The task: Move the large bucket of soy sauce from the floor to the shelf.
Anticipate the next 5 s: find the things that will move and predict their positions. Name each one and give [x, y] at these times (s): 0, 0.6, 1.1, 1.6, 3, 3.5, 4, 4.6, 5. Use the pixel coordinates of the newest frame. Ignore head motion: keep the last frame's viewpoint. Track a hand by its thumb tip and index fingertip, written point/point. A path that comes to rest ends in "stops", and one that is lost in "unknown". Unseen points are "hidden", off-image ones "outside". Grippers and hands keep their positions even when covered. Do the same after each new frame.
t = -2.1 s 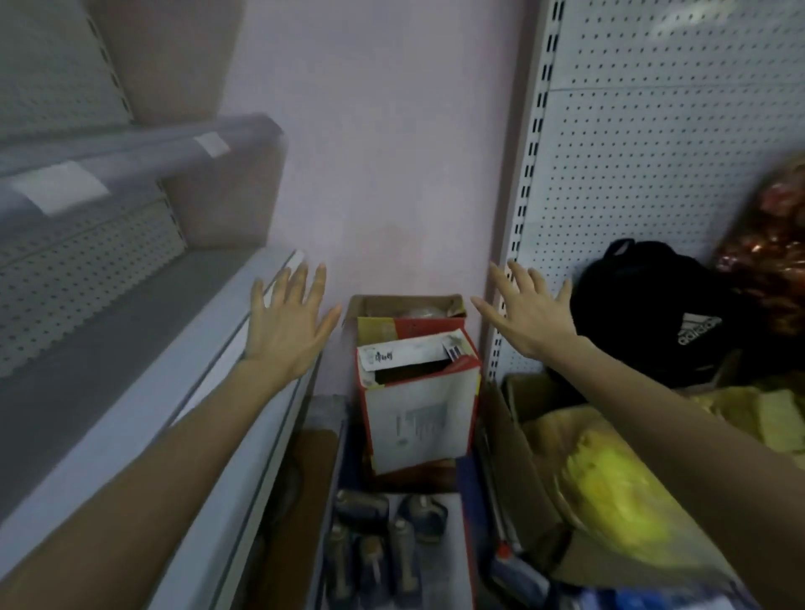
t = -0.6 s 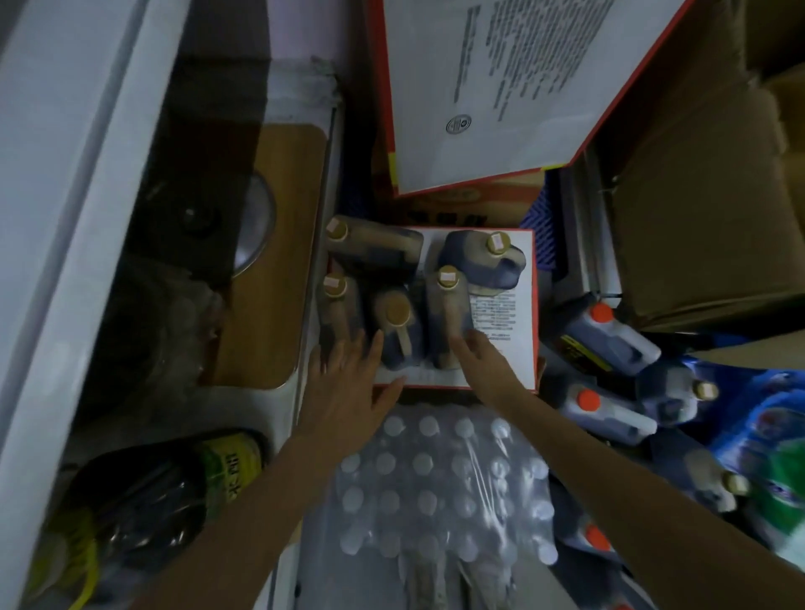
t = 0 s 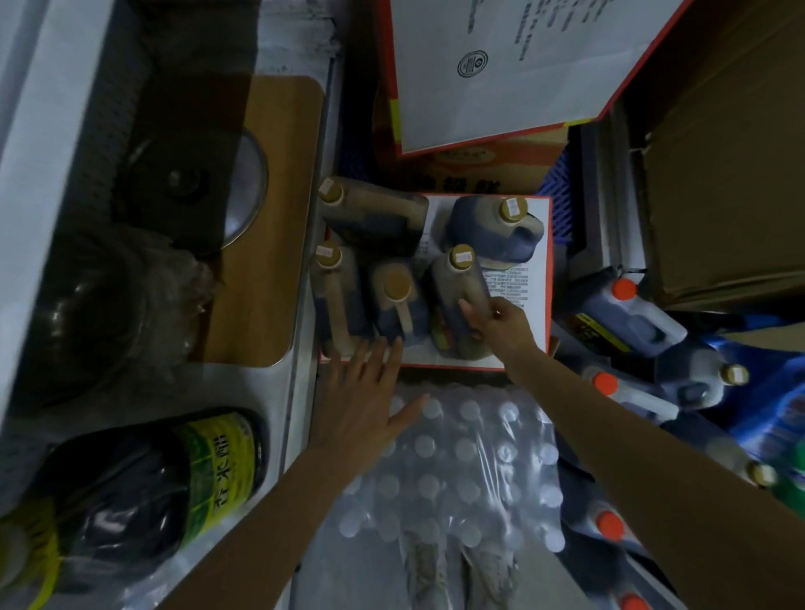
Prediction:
rectangular soy sauce jug with gold cap: [460, 303] [507, 345] [548, 340] [666, 385] hidden hidden hidden hidden hidden
left hand: [422, 382]/[387, 364] [475, 392]/[429, 336] [527, 391]/[480, 281] [664, 478]/[563, 279] unknown
right hand: [463, 302]/[470, 310] [512, 345]/[530, 358] [601, 355]/[620, 361] outside unknown

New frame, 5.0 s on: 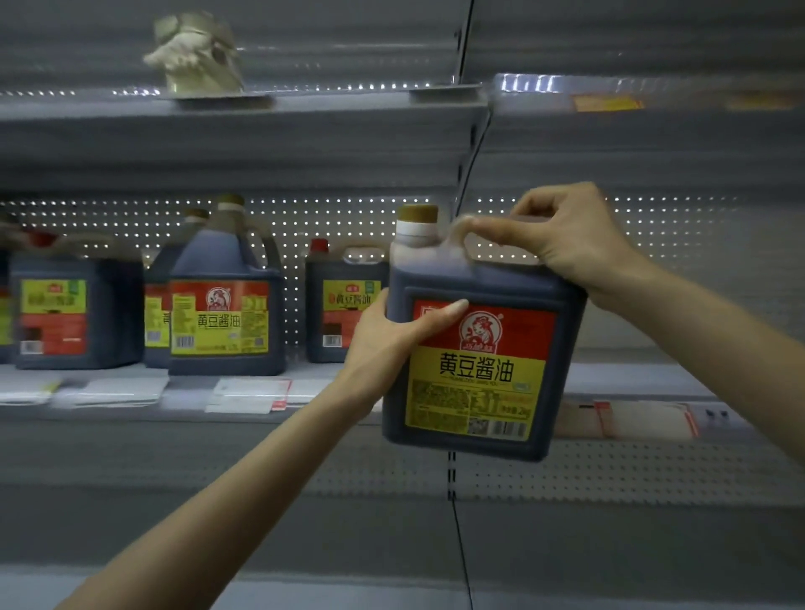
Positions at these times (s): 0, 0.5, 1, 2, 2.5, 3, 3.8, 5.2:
rectangular soy sauce jug with gold cap: [482, 347] [413, 290] [401, 302] [398, 304] [401, 302] [401, 302] hidden hidden
left hand: [462, 317]/[440, 295] [397, 271]/[382, 255] [387, 275]/[380, 274] [361, 277]/[332, 257] [405, 306]/[377, 256] [631, 357]/[583, 289] outside outside
right hand: [469, 221]/[492, 236] [399, 194]/[426, 207] [383, 221]/[402, 227] [443, 270]/[442, 265] [544, 330]/[550, 275] outside unknown

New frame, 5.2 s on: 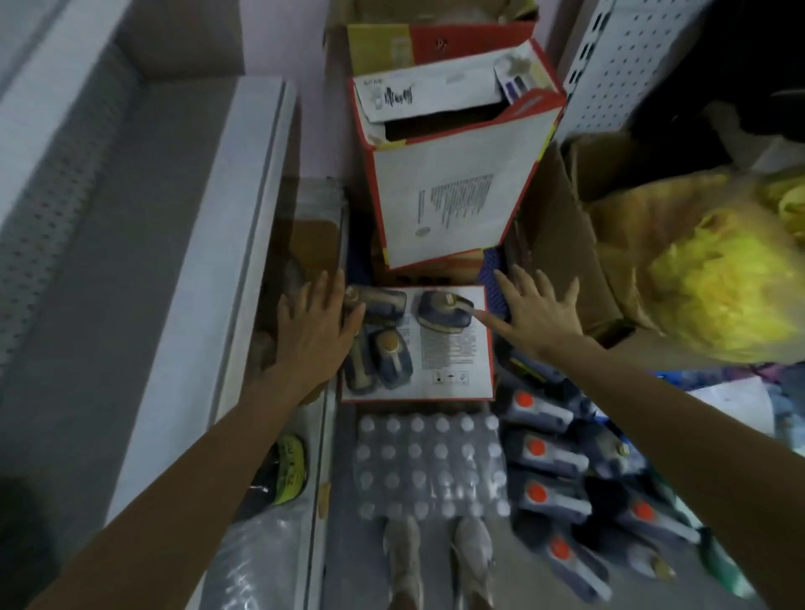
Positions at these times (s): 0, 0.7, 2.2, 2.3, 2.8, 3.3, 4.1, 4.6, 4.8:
tapered soy sauce jug with gold cap: [444, 311] [444, 311] [462, 377] [464, 372] [468, 349] [490, 341] hidden hidden hidden
left hand: [359, 304]/[338, 265] [398, 319]/[383, 304] [450, 375]/[430, 340] [453, 385]/[434, 340] [457, 378]/[449, 331] [468, 374]/[444, 314] unknown
right hand: [477, 311]/[497, 266] [461, 321]/[479, 306] [477, 377]/[477, 377] [481, 372]/[481, 374] [493, 339]/[487, 339] [518, 290]/[514, 290] unknown

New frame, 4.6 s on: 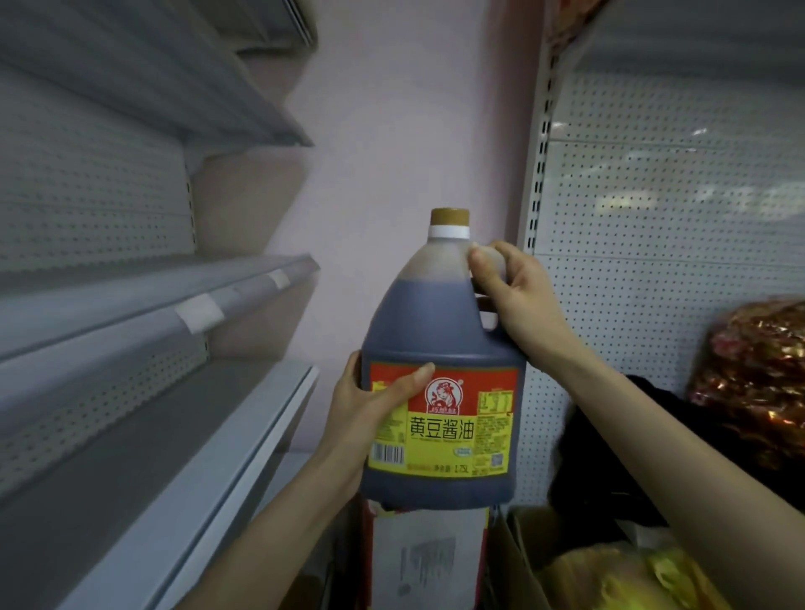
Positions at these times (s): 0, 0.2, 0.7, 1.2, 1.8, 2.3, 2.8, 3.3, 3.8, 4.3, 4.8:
tapered soy sauce jug with gold cap: [443, 371] [398, 335] [344, 323] [105, 378] hidden hidden hidden hidden hidden hidden hidden
left hand: [442, 391]/[406, 355] [397, 348]/[363, 324] [341, 337]/[286, 304] [110, 395]/outside unknown
right hand: [468, 251]/[462, 268] [428, 198]/[427, 225] [358, 151]/[362, 180] outside unknown

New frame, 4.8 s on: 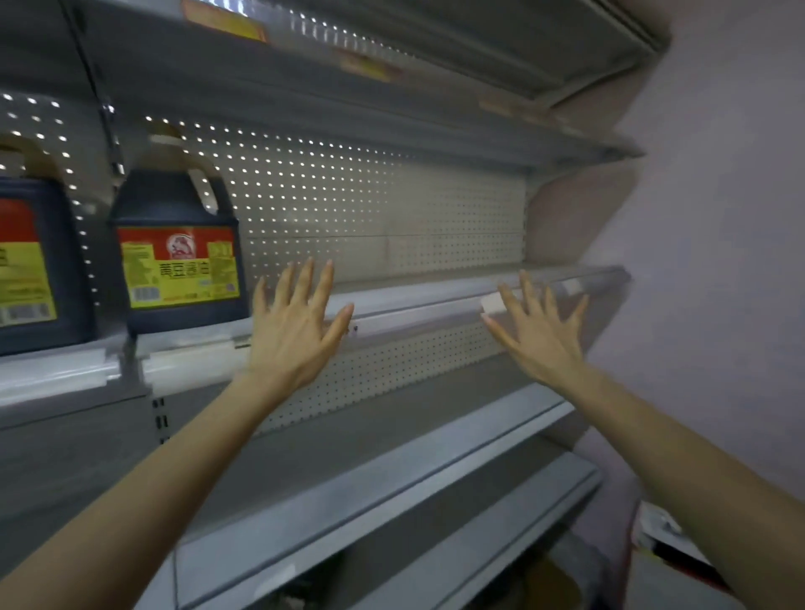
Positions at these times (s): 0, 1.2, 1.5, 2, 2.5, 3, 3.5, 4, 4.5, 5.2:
left hand: [349, 306]/[326, 258] [582, 444]/[578, 405] [597, 486]/[591, 446] [573, 602]/[563, 565] outside/[538, 606] outside outside outside outside outside
right hand: [484, 318]/[501, 279] [804, 553]/outside [792, 600]/outside outside outside outside outside outside outside outside

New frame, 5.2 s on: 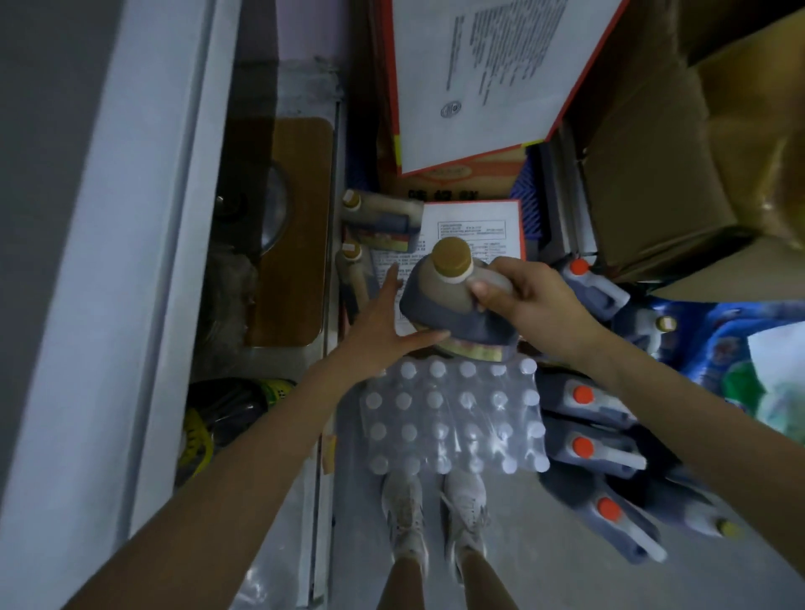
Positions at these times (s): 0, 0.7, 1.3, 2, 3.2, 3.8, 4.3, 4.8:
tapered soy sauce jug with gold cap: [460, 302] [649, 9] hidden hidden hidden hidden hidden hidden

